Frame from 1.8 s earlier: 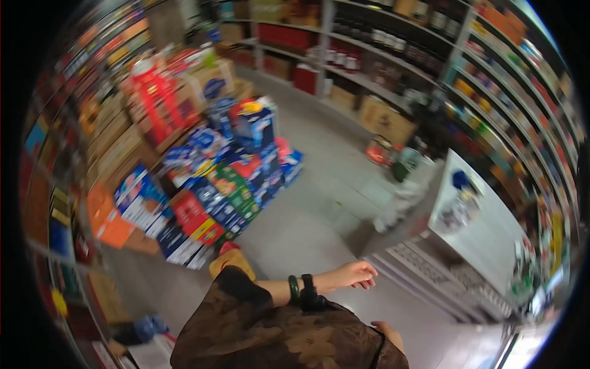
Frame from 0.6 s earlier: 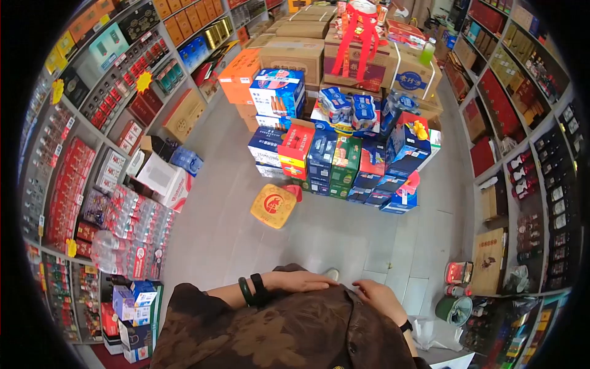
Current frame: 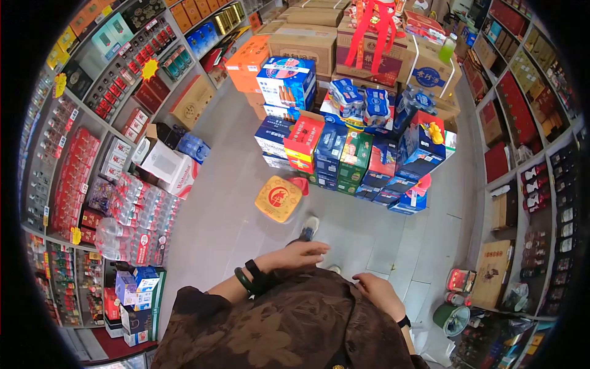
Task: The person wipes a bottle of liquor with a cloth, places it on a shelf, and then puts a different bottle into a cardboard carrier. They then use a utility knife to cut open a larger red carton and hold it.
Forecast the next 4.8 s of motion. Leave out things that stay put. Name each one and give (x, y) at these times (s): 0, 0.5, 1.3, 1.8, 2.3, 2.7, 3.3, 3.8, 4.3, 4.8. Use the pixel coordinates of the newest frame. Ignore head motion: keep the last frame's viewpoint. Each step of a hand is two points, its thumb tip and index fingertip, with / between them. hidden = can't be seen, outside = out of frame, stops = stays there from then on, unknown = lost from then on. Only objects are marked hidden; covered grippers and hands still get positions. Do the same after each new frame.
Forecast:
red and yellow liquor carton: (302, 141) (302, 141) (306, 138) (305, 132) (304, 133) (304, 133) (306, 135) (306, 144) (296, 175) (285, 235)
clear liquor bottle with gold cap: hidden hidden hidden hidden (309, 117) (309, 117) (310, 118) (310, 126) (294, 150) (274, 216)
clear liquor bottle with gold cap: hidden hidden hidden (297, 130) (297, 130) (297, 130) (297, 130) (296, 140) (286, 173) (277, 242)
clear liquor bottle with gold cap: hidden hidden hidden hidden (305, 127) (305, 127) (306, 128) (307, 138) (299, 164) (284, 228)
clear liquor bottle with gold cap: hidden hidden hidden (302, 120) (302, 120) (302, 120) (302, 120) (301, 130) (281, 161) (268, 231)
left hand: (320, 259)/(329, 248) (300, 145)/(301, 142) (304, 145)/(303, 145) (290, 138)/(286, 137) (286, 142)/(286, 139) (286, 137)/(287, 136) (281, 129)/(277, 127) (285, 138)/(281, 143) (276, 176)/(273, 187) (269, 258)/(273, 266)
right hand: (358, 284)/(356, 278) (349, 192)/(348, 191) (327, 136)/(326, 137) (320, 131)/(318, 131) (311, 126)/(310, 127) (313, 128)/(314, 127) (317, 127)/(320, 131) (317, 135)/(322, 143) (309, 155)/(320, 161) (284, 215)/(295, 216)

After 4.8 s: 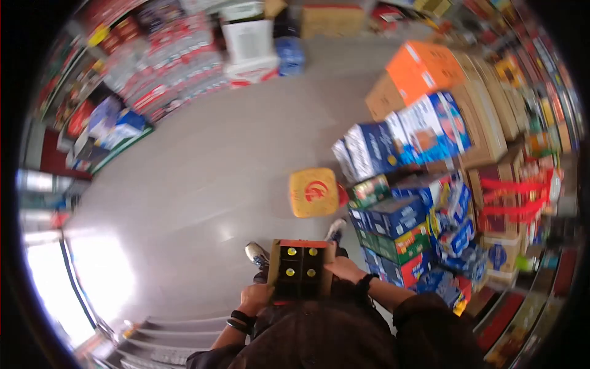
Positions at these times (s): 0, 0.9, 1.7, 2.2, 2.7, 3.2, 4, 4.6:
red and yellow liquor carton: (301, 269) (115, 221) (81, 136) (95, 108) (97, 105) (97, 107) (95, 107) (92, 107)
clear liquor bottle with gold cap: (313, 252) (116, 204) (85, 123) (101, 99) (103, 97) (103, 97) (90, 91) (80, 86)
clear liquor bottle with gold cap: (290, 272) (120, 230) (84, 143) (96, 116) (97, 112) stops
clear liquor bottle with gold cap: (311, 273) (122, 222) (85, 136) (98, 109) (99, 106) (99, 107) (98, 107) (95, 105)
clear liquor bottle with gold cap: (291, 252) (117, 213) (88, 131) (102, 107) (104, 105) (104, 104) hidden hidden
left hand: (274, 289)/(269, 292) (106, 243)/(111, 250) (70, 149)/(72, 155) (81, 122)/(82, 123) (85, 118)/(84, 119) stops
right hand: (324, 266)/(330, 274) (123, 208)/(130, 212) (89, 125)/(93, 130) (104, 102)/(107, 105) (101, 99)/(104, 103) (92, 87)/(94, 88) (101, 101)/(102, 100) (80, 85)/(81, 82)

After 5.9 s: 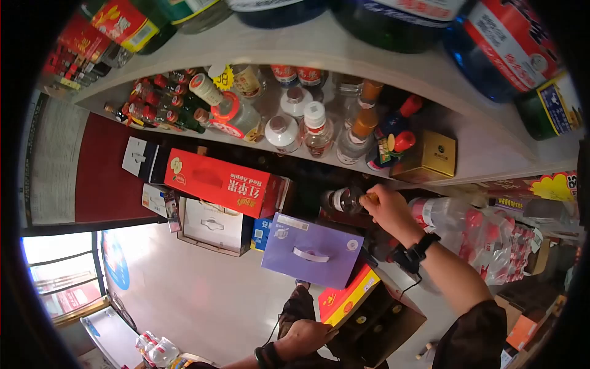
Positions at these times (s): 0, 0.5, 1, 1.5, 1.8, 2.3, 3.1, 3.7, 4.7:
red and yellow liquor carton: (369, 317) (348, 300) (340, 296) (338, 296) (344, 296) (365, 315) (373, 319) (372, 319) (339, 297)
clear liquor bottle with gold cap: (347, 200) (310, 182) (302, 176) (295, 170) (291, 167) stops
clear liquor bottle with gold cap: (361, 320) hidden hidden hidden hidden (360, 319) (372, 302) (389, 276) hidden
left hand: (336, 332)/(321, 335) (330, 332)/(321, 333) (329, 330)/(317, 331) (329, 328)/(318, 329) (330, 329)/(317, 330) (335, 329)/(321, 331) (339, 331)/(324, 331) (352, 340)/(340, 337) (330, 329)/(319, 329)
right hand: (363, 199)/(370, 198) (311, 180)/(316, 175) (299, 174)/(302, 172) (290, 165)/(290, 164) (297, 174)/(298, 170) (389, 295)/(386, 293) (361, 326)/(364, 322) (433, 305)/(437, 284) (306, 174)/(315, 172)

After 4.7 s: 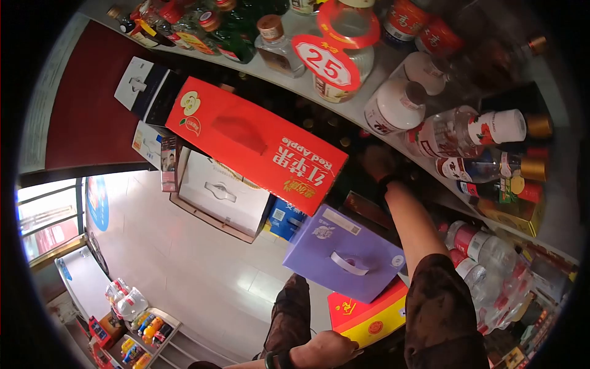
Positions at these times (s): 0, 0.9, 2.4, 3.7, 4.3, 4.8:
red and yellow liquor carton: (372, 320) (400, 349) (389, 351) (384, 334) (392, 353) (396, 354)
clear liquor bottle with gold cap: hidden hidden (442, 246) (385, 169) stops
left hand: (357, 355)/(342, 352) (372, 361)/(355, 355) (363, 355)/(344, 349) (353, 352)/(345, 349) (361, 355)/(343, 350) (363, 358)/(346, 352)
right hand: (356, 157)/(366, 157) (401, 364)/(400, 360) (482, 279)/(479, 269) (406, 205)/(407, 196) (408, 359)/(408, 348) (410, 337)/(412, 332)

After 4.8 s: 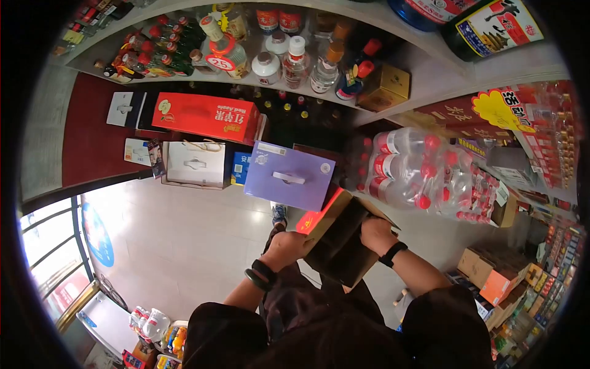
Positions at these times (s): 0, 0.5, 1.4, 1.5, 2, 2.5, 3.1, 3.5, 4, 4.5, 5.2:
red and yellow liquor carton: (346, 236) (343, 237) (341, 228) (336, 225) (331, 214) (353, 232) (371, 247) (375, 307) (369, 368) outside outside
clear liquor bottle with gold cap: hidden (370, 235) (329, 119) hidden hidden hidden (378, 134) hidden hidden hidden hidden
left hand: (315, 241)/(302, 242) (315, 245)/(302, 248) (307, 247)/(306, 246) (306, 248)/(310, 245) (310, 244)/(313, 243) (315, 247)/(318, 237) (342, 259)/(327, 258) (352, 321)/(331, 314) outside/(354, 365) outside outside
right hand: (365, 231)/(367, 228) (384, 246)/(390, 244) (329, 125)/(337, 124) (322, 124)/(329, 121) (316, 114)/(321, 103) (346, 148)/(344, 147) (403, 283)/(402, 278) (379, 333)/(380, 326) outside outside outside

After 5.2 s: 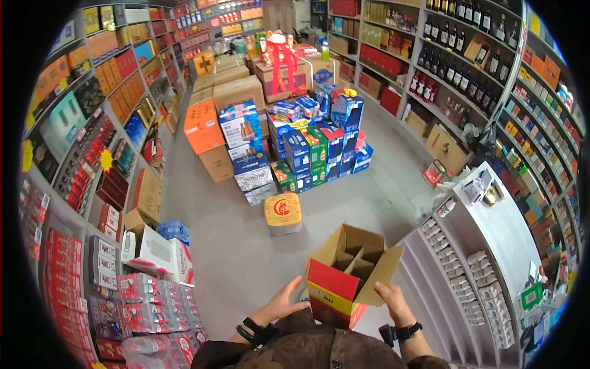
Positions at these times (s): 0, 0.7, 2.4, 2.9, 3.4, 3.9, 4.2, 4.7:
red and yellow liquor carton: (349, 276) (365, 156) hidden (400, 79) (399, 79) (437, 101) (457, 117) (478, 139)
left hand: (307, 302)/(300, 275) (366, 183)/(372, 161) unknown
right hand: (377, 285)/(371, 286) (379, 169)/(374, 175) unknown

